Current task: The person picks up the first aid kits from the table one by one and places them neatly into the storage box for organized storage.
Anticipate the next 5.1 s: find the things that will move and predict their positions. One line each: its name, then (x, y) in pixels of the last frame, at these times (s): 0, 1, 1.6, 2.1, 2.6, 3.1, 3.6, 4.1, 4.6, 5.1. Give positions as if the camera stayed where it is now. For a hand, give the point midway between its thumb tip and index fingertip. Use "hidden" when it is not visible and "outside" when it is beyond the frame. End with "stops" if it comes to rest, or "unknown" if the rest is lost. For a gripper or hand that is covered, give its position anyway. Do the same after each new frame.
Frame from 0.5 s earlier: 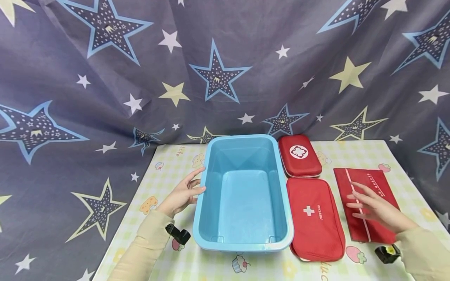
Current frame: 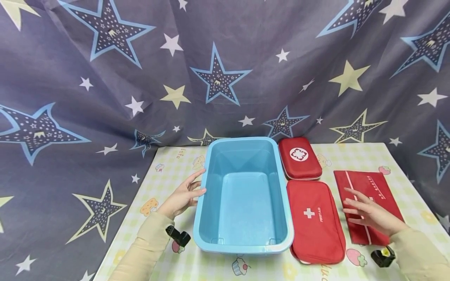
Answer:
right hand: (339, 195) (324, 203) (319, 207) (314, 212) (310, 214) (308, 214) (308, 214) (311, 213) (315, 212) (318, 210)

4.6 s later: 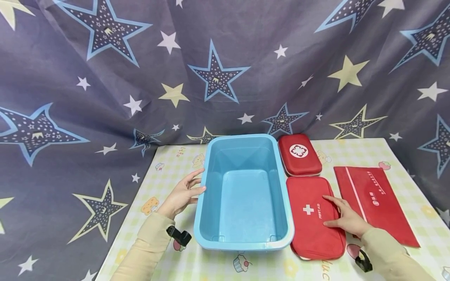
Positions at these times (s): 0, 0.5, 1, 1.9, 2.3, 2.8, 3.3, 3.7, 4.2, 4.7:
red soft first aid pouch: (315, 217) (315, 217) (313, 217) (314, 217) (315, 216) (314, 215) (316, 215) (315, 213) (316, 210) (317, 207)
right hand: (315, 209) (318, 206) (319, 205) (321, 202) (322, 201) (322, 200) (323, 199) (323, 197) (325, 194) (329, 193)

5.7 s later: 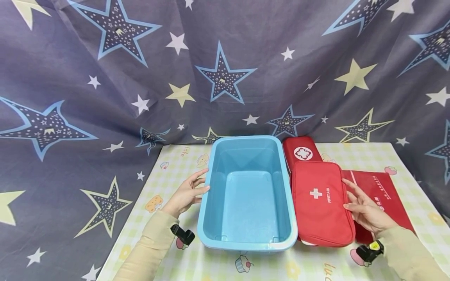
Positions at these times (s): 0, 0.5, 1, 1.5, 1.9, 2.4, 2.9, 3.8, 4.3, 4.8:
red soft first aid pouch: (323, 202) (325, 200) (329, 196) (331, 192) (330, 190) (331, 185) (333, 182) (330, 174) (326, 171) (318, 166)
right hand: (335, 189) (340, 187) (344, 185) (347, 182) (347, 181) (350, 177) (352, 173) (349, 165) (346, 161) (338, 157)

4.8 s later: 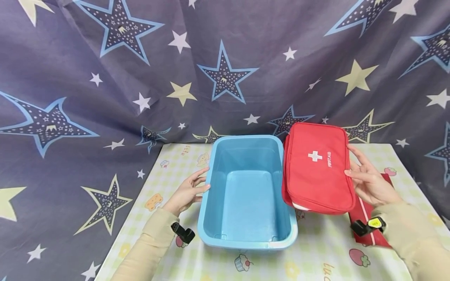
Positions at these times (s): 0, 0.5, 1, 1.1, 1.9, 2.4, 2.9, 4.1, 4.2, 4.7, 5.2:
red soft first aid pouch: (319, 166) (311, 164) (306, 163) (304, 163) (291, 162) (279, 159) (268, 158) (243, 168) (241, 170) (239, 176) (236, 181)
right hand: (338, 157) (331, 154) (326, 153) (324, 153) (309, 150) (297, 146) (285, 144) (261, 153) (258, 154) (254, 158) (247, 161)

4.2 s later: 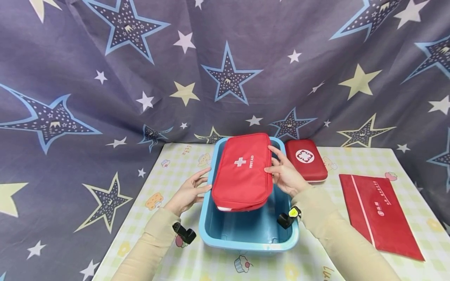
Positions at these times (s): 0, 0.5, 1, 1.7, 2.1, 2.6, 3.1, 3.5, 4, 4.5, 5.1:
red soft first aid pouch: (243, 171) (241, 177) (237, 182) (237, 189) (236, 192) (234, 195) (235, 196) (237, 196) stops
right hand: (261, 155) (256, 159) (249, 162) (242, 168) (240, 169) (234, 175) (236, 175) (237, 176) (240, 175) (247, 175) (250, 175)

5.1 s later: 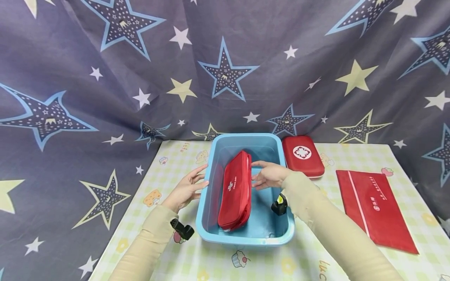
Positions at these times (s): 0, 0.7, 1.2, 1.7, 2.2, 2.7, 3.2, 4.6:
red soft first aid pouch: (236, 191) (235, 192) (238, 192) (249, 198) stops
right hand: (247, 171) (248, 171) (248, 170) (252, 166) (262, 162) (271, 163) (279, 163) (292, 176)

